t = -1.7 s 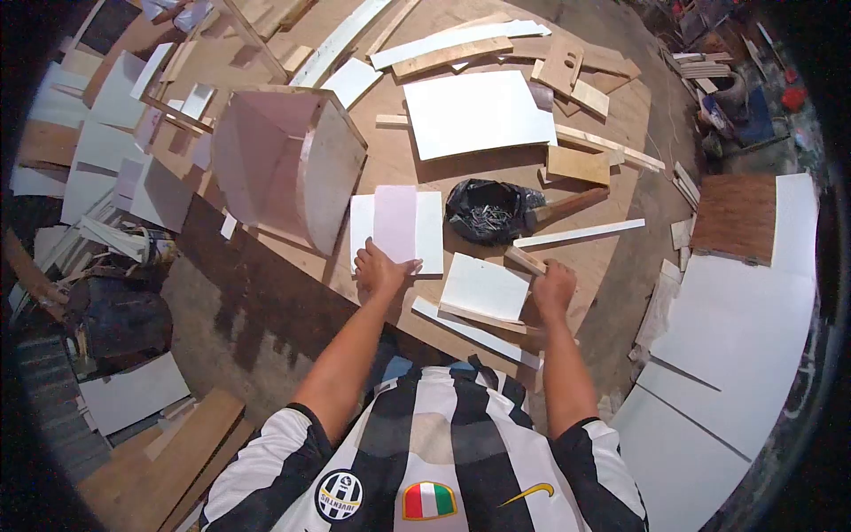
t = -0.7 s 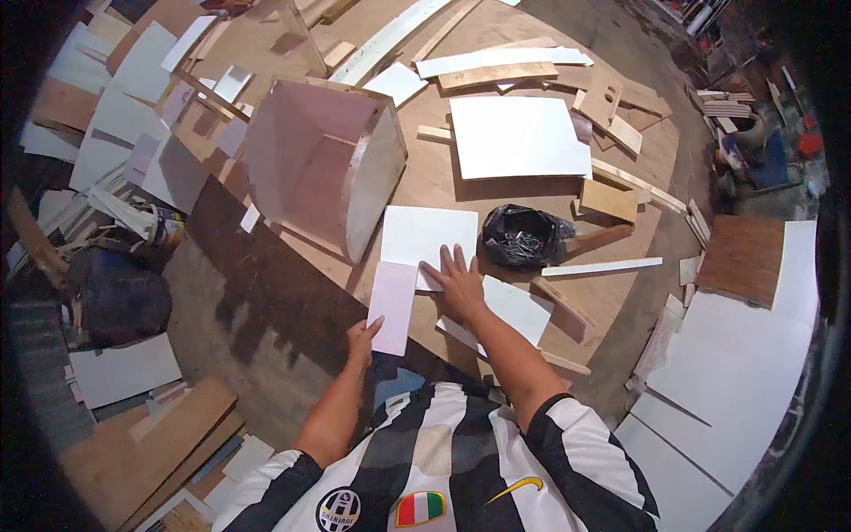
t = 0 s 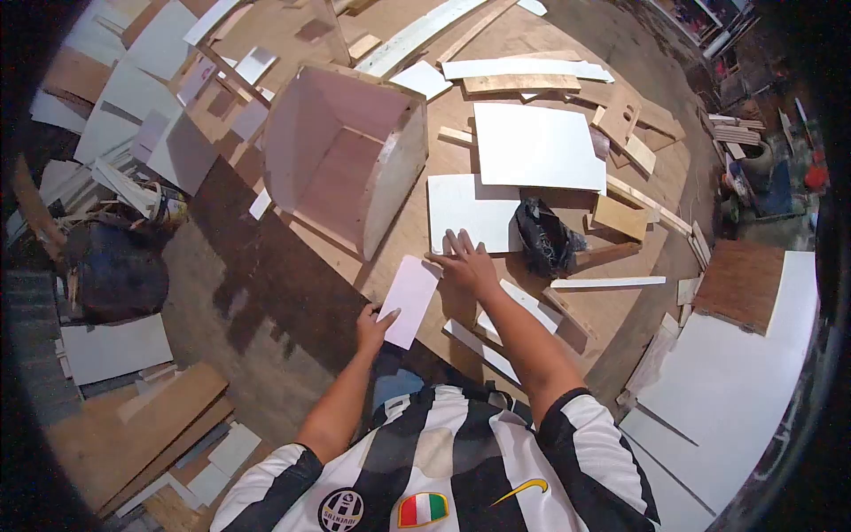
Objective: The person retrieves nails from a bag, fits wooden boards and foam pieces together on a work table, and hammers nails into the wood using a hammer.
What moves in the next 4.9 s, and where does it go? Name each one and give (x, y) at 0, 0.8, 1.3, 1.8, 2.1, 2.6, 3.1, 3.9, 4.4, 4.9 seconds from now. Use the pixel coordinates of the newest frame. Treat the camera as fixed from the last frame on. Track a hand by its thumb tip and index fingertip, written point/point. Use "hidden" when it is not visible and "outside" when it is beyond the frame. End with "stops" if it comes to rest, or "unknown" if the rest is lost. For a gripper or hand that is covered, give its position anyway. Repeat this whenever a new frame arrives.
pink foam block: (410, 301) (434, 276) (432, 274) (432, 273) (437, 282) (434, 284) (448, 277) (441, 277) stops
small white-faced wood block: (570, 313) (570, 313) (561, 306) (520, 306) (474, 318) (472, 260) (442, 280) (559, 306) (581, 303) (581, 308)
long white-faced wooden strip: (487, 352) (487, 352) (487, 352) (487, 352) (487, 352) (487, 352) (487, 352) (487, 352) (538, 381) (525, 375)
left hand: (397, 310)/(387, 305) (421, 287)/(405, 271) (458, 307)/(447, 280) (423, 311)/(397, 274) (415, 316)/(404, 274) (412, 318)/(393, 277) (422, 318)/(399, 276) (494, 345)/(491, 324) (470, 341)/(468, 327) (450, 351)/(448, 328)
right hand: (445, 267)/(431, 252) (465, 280)/(472, 256) (575, 319)/(579, 304) (543, 315)/(539, 299) (485, 309)/(478, 297) (478, 283)/(488, 282) (452, 307)/(460, 302) (572, 325)/(573, 317) (583, 283)/(584, 269) (527, 351)/(532, 340)

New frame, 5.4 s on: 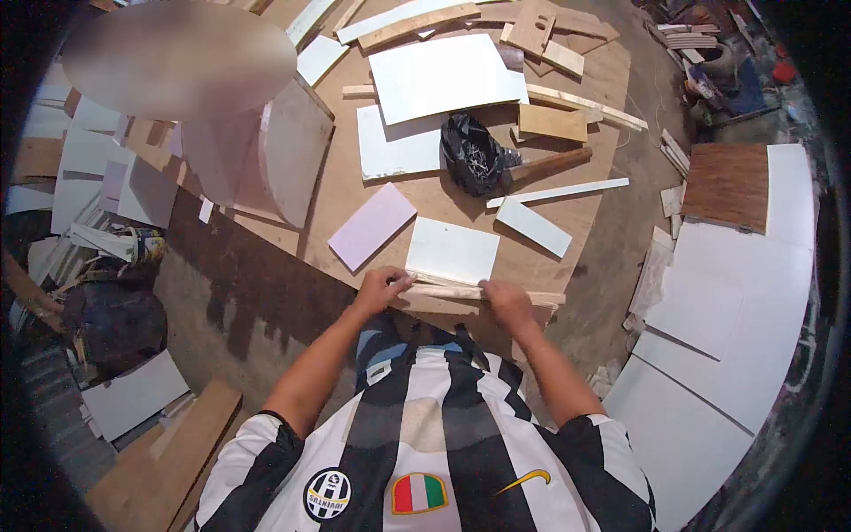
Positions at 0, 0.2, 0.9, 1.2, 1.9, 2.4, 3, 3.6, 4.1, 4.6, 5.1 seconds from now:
long white-faced wooden strip: (475, 293) (484, 254) (488, 240) stops
left hand: (411, 279)/(406, 280) (413, 237)/(408, 237) (422, 219)/(413, 217) (423, 218)/(412, 218) (422, 220)/(414, 231) (419, 221)/(413, 219) (420, 216)/(411, 215) (422, 219)/(412, 218) stops
right hand: (486, 299)/(484, 287) (496, 263)/(497, 252) (493, 248)/(494, 235) (493, 246)/(494, 234) (495, 247)/(495, 231) (490, 260)/(491, 241) (490, 247)/(490, 232) stops

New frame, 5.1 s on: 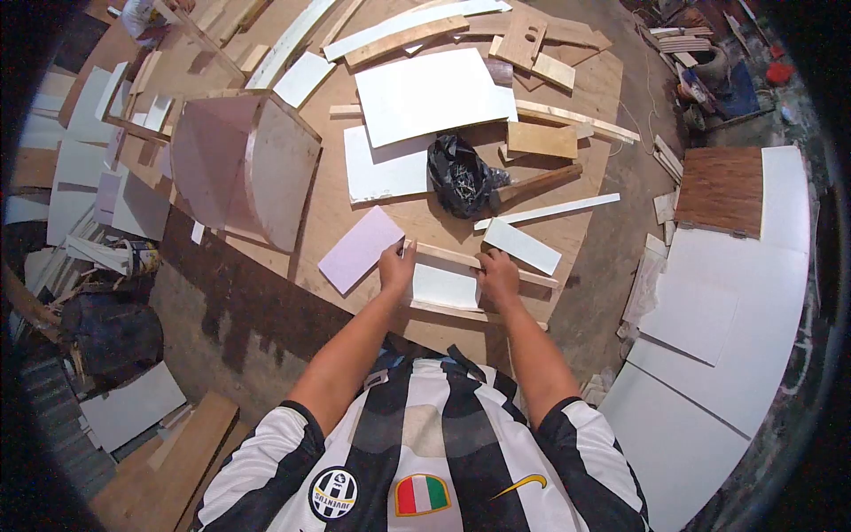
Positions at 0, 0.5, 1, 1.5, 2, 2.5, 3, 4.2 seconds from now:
white plywood panel with attached wooden leg: (445, 285) (447, 291) (446, 299) (444, 303) (442, 300) (440, 283) (438, 295) (439, 304)
long white-faced wooden strip: (477, 262) (481, 271) (482, 278) (480, 281) (482, 286) (478, 302) (470, 313) (465, 328)
left hand: (412, 239)/(404, 244) (419, 246)/(409, 249) (421, 262)/(419, 260) (414, 266)/(416, 261) (409, 273)/(414, 255) (395, 276)/(387, 267) (397, 284)/(408, 281) (407, 293)/(408, 297)
right hand: (475, 271)/(479, 257) (486, 280)/(483, 264) (483, 289)/(483, 272) (481, 289)/(472, 271) (480, 297)/(482, 272) (475, 313)/(483, 284) (468, 324)/(476, 295) (465, 340)/(463, 306)

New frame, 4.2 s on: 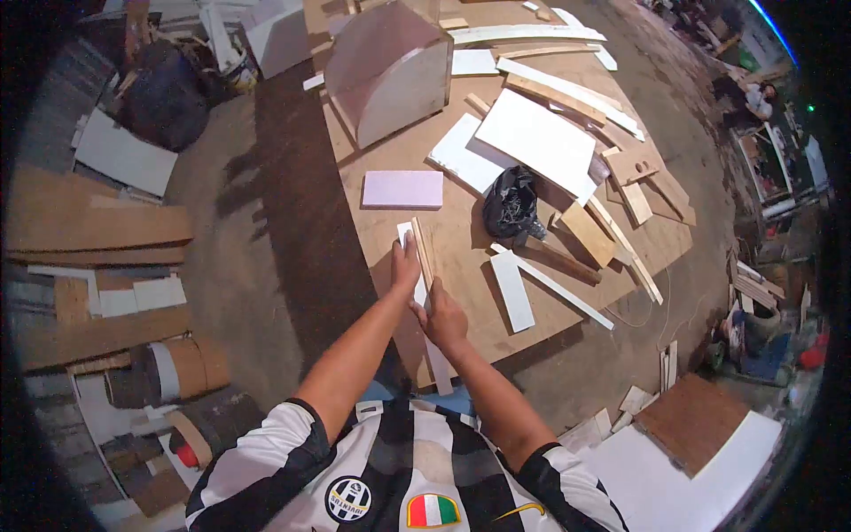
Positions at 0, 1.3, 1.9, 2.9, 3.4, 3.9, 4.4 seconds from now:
long white-faced wooden strip: (423, 298) (410, 305) (407, 305) (407, 308) (404, 307) (404, 306) (395, 303)
left hand: (410, 232)/(405, 243) (402, 231)/(399, 242) (399, 230)/(399, 241) (410, 230)/(404, 240) (412, 229)/(403, 240) (428, 252)/(403, 239) (419, 255)/(407, 240)
right hand: (415, 305)/(437, 278) (412, 300)/(426, 278) (411, 301)/(424, 278) (408, 306)/(423, 279) (406, 307)/(422, 280) (405, 307)/(422, 281) (397, 308)/(416, 280)

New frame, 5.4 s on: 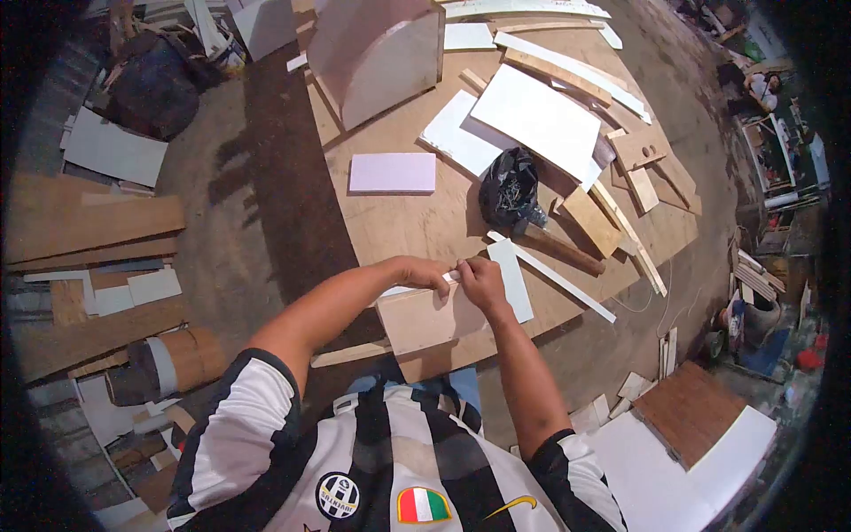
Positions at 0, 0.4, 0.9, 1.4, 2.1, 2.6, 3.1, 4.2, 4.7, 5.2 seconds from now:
white plywood panel with attached wooden leg: (429, 317) (438, 300) stops
long white-faced wooden strip: (395, 290) (384, 248) (398, 238) (409, 240) (412, 242) (413, 241) (412, 242) (419, 248) stops
left hand: (444, 300)/(455, 293) (436, 284)/(434, 267) (441, 258)/(437, 254) (445, 261)/(441, 258) (445, 261)/(443, 258) (444, 261)/(441, 260) (444, 261)/(441, 259) (432, 255)/(417, 240) (419, 251)/(413, 263) (421, 250)/(413, 258)
right hand: (459, 263)/(460, 268) (482, 261)/(483, 274) (492, 273)/(488, 283) (491, 278)/(483, 293) (499, 305)/(503, 294) (488, 308)/(492, 296) (489, 306)/(493, 294) (486, 295)/(487, 293) stops

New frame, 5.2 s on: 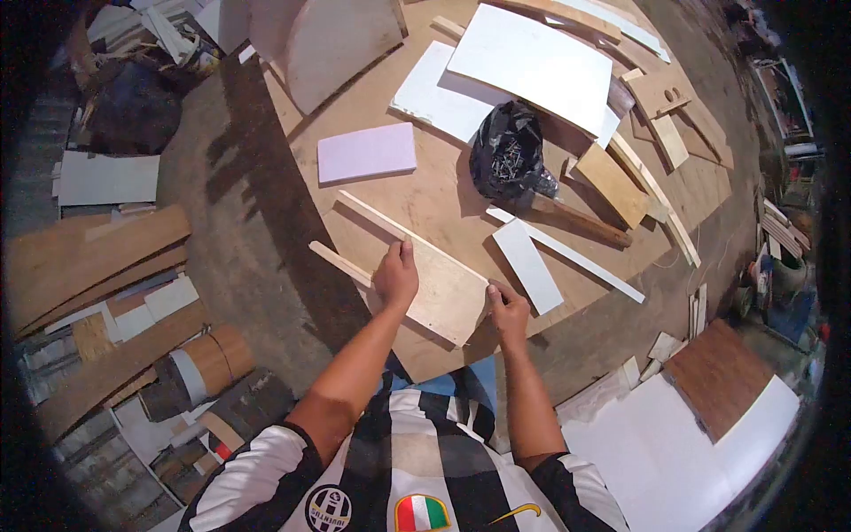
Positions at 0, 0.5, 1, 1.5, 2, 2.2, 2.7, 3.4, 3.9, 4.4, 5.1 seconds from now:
left hand: (408, 241)/(402, 249) (408, 241)/(402, 247) (406, 241)/(403, 246) (407, 242)/(399, 243) (409, 240)/(402, 244) (408, 241)/(402, 244) (408, 243)/(398, 243) (409, 247)/(402, 246) (421, 264)/(407, 246) stops
right hand: (489, 288)/(491, 284) (502, 299)/(503, 281) (494, 303)/(495, 285) (496, 307)/(495, 285) (495, 304)/(495, 283) (493, 304)/(495, 284) (487, 295)/(492, 273) (451, 286)/(441, 268) (483, 227)/(478, 216) (502, 161)/(506, 150) (517, 144)/(518, 144)

